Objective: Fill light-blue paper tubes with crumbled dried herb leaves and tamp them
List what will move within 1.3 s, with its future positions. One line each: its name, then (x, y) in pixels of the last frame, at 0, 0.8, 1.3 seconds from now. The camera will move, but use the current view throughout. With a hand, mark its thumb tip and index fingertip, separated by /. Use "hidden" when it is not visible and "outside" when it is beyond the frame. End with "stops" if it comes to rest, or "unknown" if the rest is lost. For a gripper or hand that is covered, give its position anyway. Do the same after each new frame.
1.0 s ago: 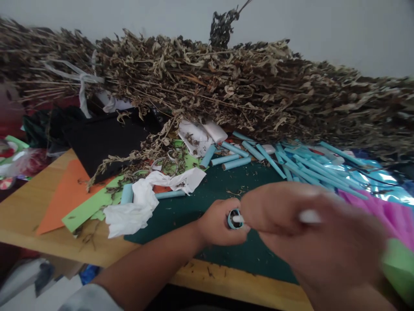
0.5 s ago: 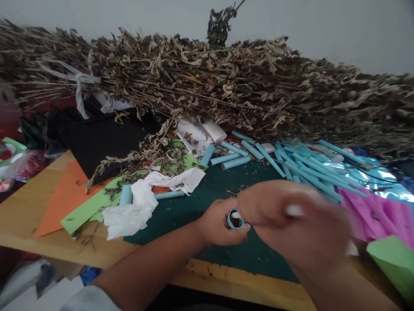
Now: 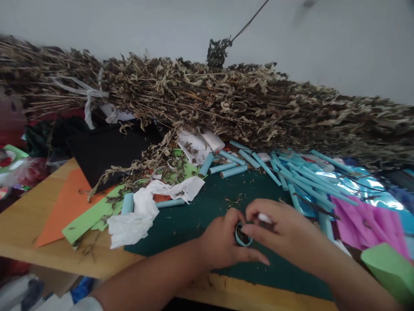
thin white tamping stick: (264, 219) (255, 231) (346, 240)
left hand: (265, 260)/(244, 229) (254, 253)/(255, 246) (259, 246)/(247, 239)
right hand: (252, 224)/(260, 228) (256, 230)/(259, 241) outside/(395, 267)

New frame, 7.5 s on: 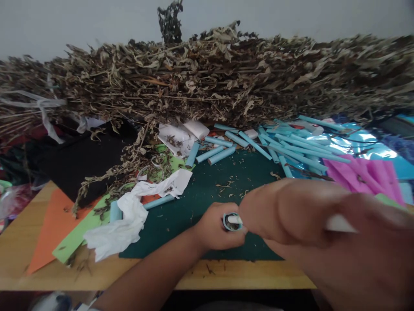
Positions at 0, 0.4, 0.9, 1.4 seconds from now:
thin white tamping stick: (288, 221) (279, 214) (269, 208) (275, 209)

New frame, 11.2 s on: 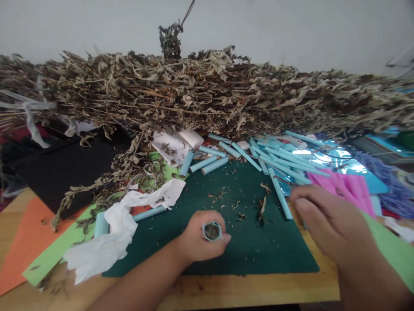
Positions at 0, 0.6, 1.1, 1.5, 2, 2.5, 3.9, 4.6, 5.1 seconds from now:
wide light-blue paper tube filled with herbs: (212, 232) (194, 209) (201, 213) (207, 218) (199, 197) (196, 198) (196, 202) stops
thin white tamping stick: hidden (277, 193) (268, 198) (264, 207) (256, 211) (255, 213) (262, 214) (250, 213) (261, 212)
small sprig of dried herb leaves: (262, 207) (262, 207) (263, 206) (253, 217) (248, 219) (250, 218) (253, 211) (235, 203) (242, 208)
left hand: (228, 236)/(222, 237) (211, 210)/(206, 212) (217, 214)/(210, 216) (221, 220)/(214, 222) (218, 204)/(208, 198) (211, 202)/(203, 186) (254, 213)/(241, 200) (240, 205)/(244, 207) (239, 205)/(236, 207)

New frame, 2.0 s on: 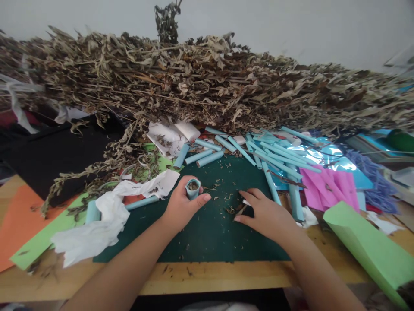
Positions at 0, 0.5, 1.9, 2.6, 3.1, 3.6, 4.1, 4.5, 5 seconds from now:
thin white tamping stick: (246, 203) (245, 205) (251, 203) (240, 204) (250, 203) (244, 186) (251, 189) stops
small sprig of dried herb leaves: (238, 210) (240, 209) (242, 198) (225, 193) (231, 198) (239, 206) (241, 212) (232, 207) (229, 199)
left hand: (210, 194)/(200, 188) (202, 192)/(195, 176) (243, 203)/(232, 191) (231, 196)/(235, 198) (230, 196)/(228, 198) (240, 201)/(235, 204) (248, 211)/(245, 213) (244, 208)/(242, 209) (232, 210)/(238, 201)
right hand: (238, 214)/(239, 192) (239, 210)/(237, 198) (247, 190)/(246, 186) (228, 191)/(232, 192) (248, 174)/(235, 176) (237, 190)/(230, 171) (245, 228)/(222, 201) (234, 214)/(223, 204) (229, 197)/(222, 192)

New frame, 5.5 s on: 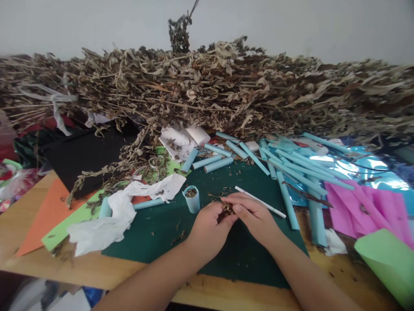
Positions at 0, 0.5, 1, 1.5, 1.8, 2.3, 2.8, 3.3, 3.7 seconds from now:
small sprig of dried herb leaves: (227, 208) (234, 211) (238, 214) (236, 210) (234, 211) (234, 214) (235, 213) (235, 210) (256, 209)
left hand: (233, 213)/(234, 214) (237, 216)/(232, 226) (240, 220)/(237, 226) (235, 218)/(228, 228) (237, 217)/(226, 221) (231, 216)/(234, 214) (241, 228)/(235, 208) (231, 214)/(235, 205) (247, 211)/(254, 198)
right hand: (233, 206)/(221, 199) (231, 230)/(223, 207) (233, 216)/(230, 214) (235, 205)/(239, 216) (234, 207)/(235, 219) (230, 218)/(231, 226) (234, 209)/(230, 216) (237, 210)/(229, 219) (261, 191)/(255, 203)

